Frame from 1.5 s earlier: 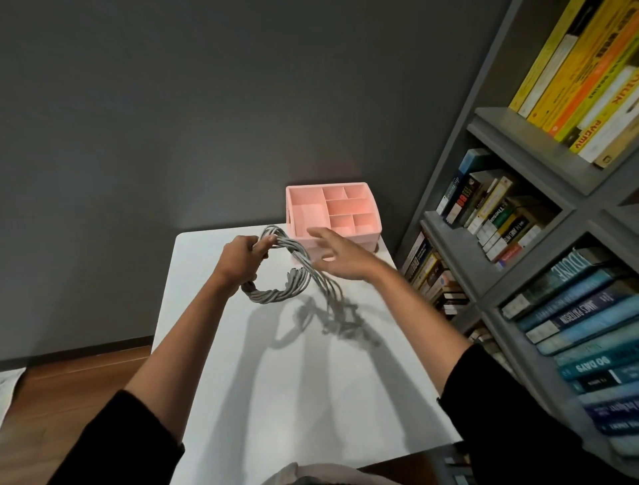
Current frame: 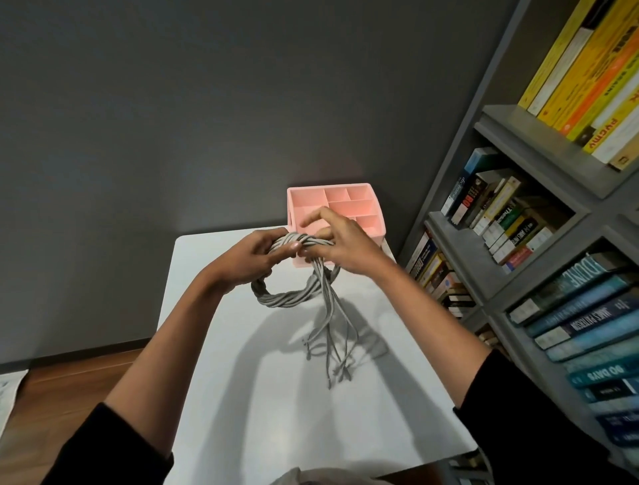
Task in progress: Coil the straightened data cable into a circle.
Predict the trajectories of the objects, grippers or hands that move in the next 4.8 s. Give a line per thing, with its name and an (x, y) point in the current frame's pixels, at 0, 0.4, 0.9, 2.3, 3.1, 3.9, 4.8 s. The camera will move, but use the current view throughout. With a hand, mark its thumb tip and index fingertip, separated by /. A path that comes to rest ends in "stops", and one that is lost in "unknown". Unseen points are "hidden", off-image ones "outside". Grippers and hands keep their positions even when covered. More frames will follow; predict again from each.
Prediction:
bundle of grey data cables: (305, 280) (305, 274) (303, 277) (289, 278) (297, 285) (295, 293) (293, 280)
left hand: (301, 242)/(298, 258) (300, 224)/(292, 249) (300, 227)/(289, 254) (296, 227)/(284, 239) (294, 232)/(278, 239) (293, 242)/(278, 248) (290, 228)/(277, 233)
right hand: (302, 254)/(302, 233) (301, 238)/(313, 229) (302, 242)/(298, 225) (298, 265)/(310, 252) (296, 265)/(295, 267) (294, 277)/(301, 276) (306, 288)/(294, 271)

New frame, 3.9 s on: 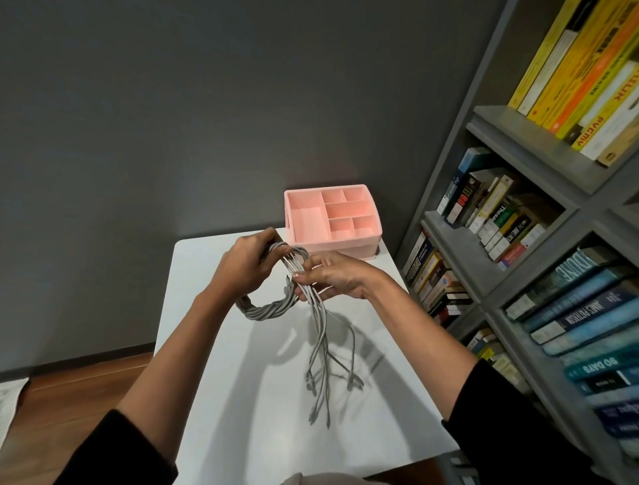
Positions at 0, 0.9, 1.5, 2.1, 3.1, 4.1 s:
bundle of grey data cables: (294, 292) (291, 280) (286, 281) (276, 291) (292, 301) (289, 306)
left hand: (290, 242)/(276, 249) (287, 229)/(274, 234) (272, 231)/(261, 239) (267, 254)/(264, 258) (298, 276)/(289, 269) (293, 278)/(290, 277)
right hand: (292, 277)/(299, 275) (303, 287)/(292, 271) (284, 261)/(288, 273) (301, 274)/(300, 273) (300, 256)/(320, 270) (307, 273)/(310, 283)

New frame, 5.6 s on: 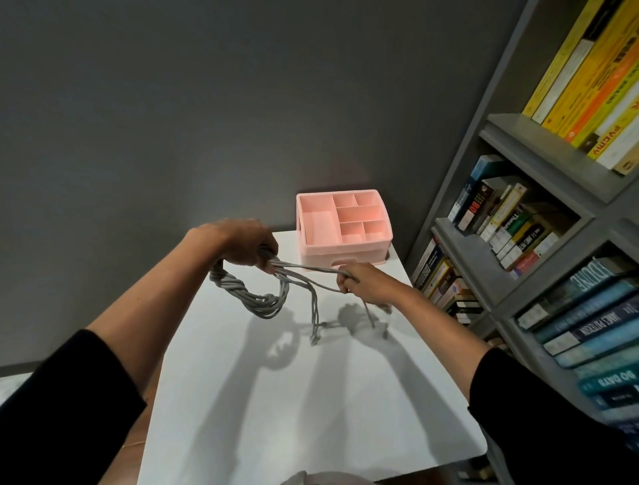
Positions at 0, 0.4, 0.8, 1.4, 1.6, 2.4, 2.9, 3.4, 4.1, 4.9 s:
bundle of grey data cables: (274, 288) (275, 292) (273, 294) (271, 303) (282, 302) (304, 307) (304, 310) (316, 277) (320, 266) (310, 258)
left hand: (270, 268)/(269, 265) (271, 274)/(265, 271) (268, 276)/(260, 273) (278, 283)/(267, 281) (290, 283)/(277, 280) (324, 282)/(296, 276) (325, 290)/(314, 257) (275, 243)/(296, 262) (301, 254)/(304, 273) (287, 267)/(296, 260)
right hand: (351, 280)/(345, 291) (352, 275)/(343, 286) (350, 333)/(352, 290) (291, 268)/(296, 275) (302, 267)/(306, 270) (306, 241)/(308, 260) (311, 243)/(297, 274) (355, 234)/(335, 259) (363, 226)/(342, 248) (354, 224)/(330, 246)

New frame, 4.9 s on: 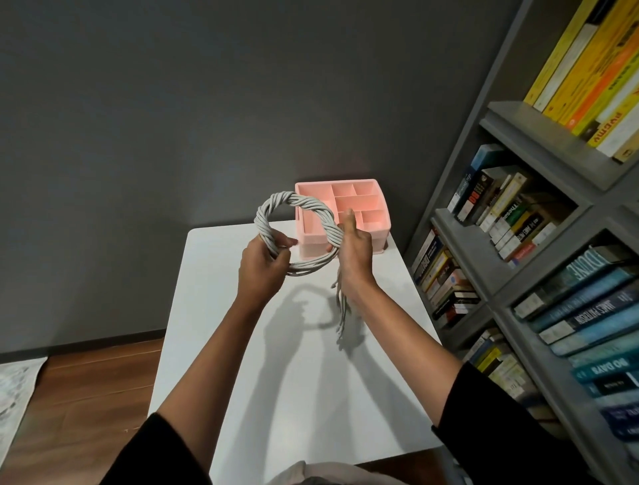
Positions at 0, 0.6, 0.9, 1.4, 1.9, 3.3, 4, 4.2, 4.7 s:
bundle of grey data cables: (306, 244) (307, 263) (305, 268) (309, 292) (318, 291) (313, 285) (314, 272) (315, 271) (322, 267)
left hand: (282, 252)/(291, 245) (302, 272)/(296, 290) (297, 259)/(271, 259) (323, 260)/(304, 255) (339, 261)/(315, 259) (324, 250)/(307, 259) (332, 241)/(316, 249) (325, 238)/(319, 243) (335, 235)/(325, 244)
right hand: (349, 210)/(326, 232) (329, 218)/(324, 235) (329, 222)/(321, 246) (323, 223)/(316, 250) (318, 222)/(320, 239) (350, 233)/(343, 236) (339, 219)/(342, 224) (328, 219)/(319, 222) (326, 230)/(316, 233)

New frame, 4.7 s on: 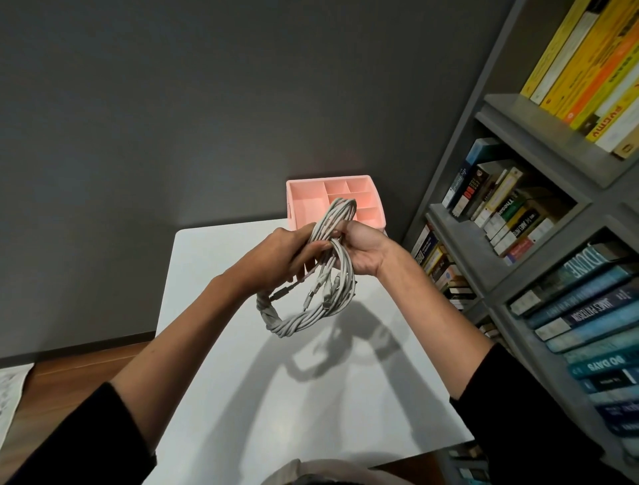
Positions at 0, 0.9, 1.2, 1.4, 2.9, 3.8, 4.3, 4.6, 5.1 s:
bundle of grey data cables: (316, 274) (310, 264) (315, 263) (323, 257) (289, 267) (280, 275) (299, 290) (302, 293) (299, 299)
left hand: (330, 241)/(319, 249) (321, 236)/(307, 238) (325, 234)/(315, 234) (326, 226)/(319, 228) (301, 229)/(285, 229) (277, 240)/(263, 257) (308, 244)/(291, 264) (310, 242)/(294, 265) (297, 237)/(284, 251)
right hand: (320, 233)/(309, 237) (333, 221)/(330, 216) (326, 240)/(317, 233) (327, 236)/(319, 232) (306, 251)/(317, 246) (316, 270)/(349, 295) (309, 253)/(299, 230) (310, 255)/(298, 251) (298, 263)/(290, 261)

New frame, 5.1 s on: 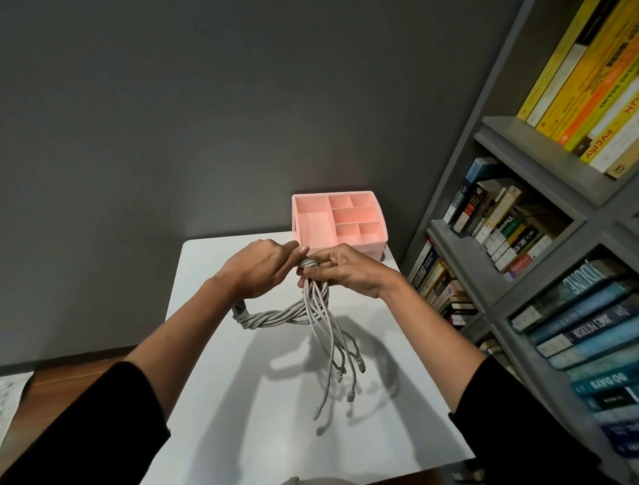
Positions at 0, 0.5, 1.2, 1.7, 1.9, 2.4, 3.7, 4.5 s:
bundle of grey data cables: (304, 308) (311, 258) (305, 236) (293, 237) (289, 243) (290, 241) (273, 239) (267, 244)
left hand: (303, 248)/(290, 261) (273, 225)/(268, 231) (288, 217)/(287, 234) (302, 225)/(307, 243) (304, 239)/(312, 246) (315, 254)/(307, 258) (297, 242)/(278, 241) (292, 246)/(275, 245)
right hand: (303, 273)/(295, 271) (326, 244)/(324, 238) (321, 233)/(320, 229) (306, 228)/(307, 219) (301, 228)/(302, 216) (301, 233)/(304, 217) (295, 259)/(302, 263) (296, 260)/(291, 262)

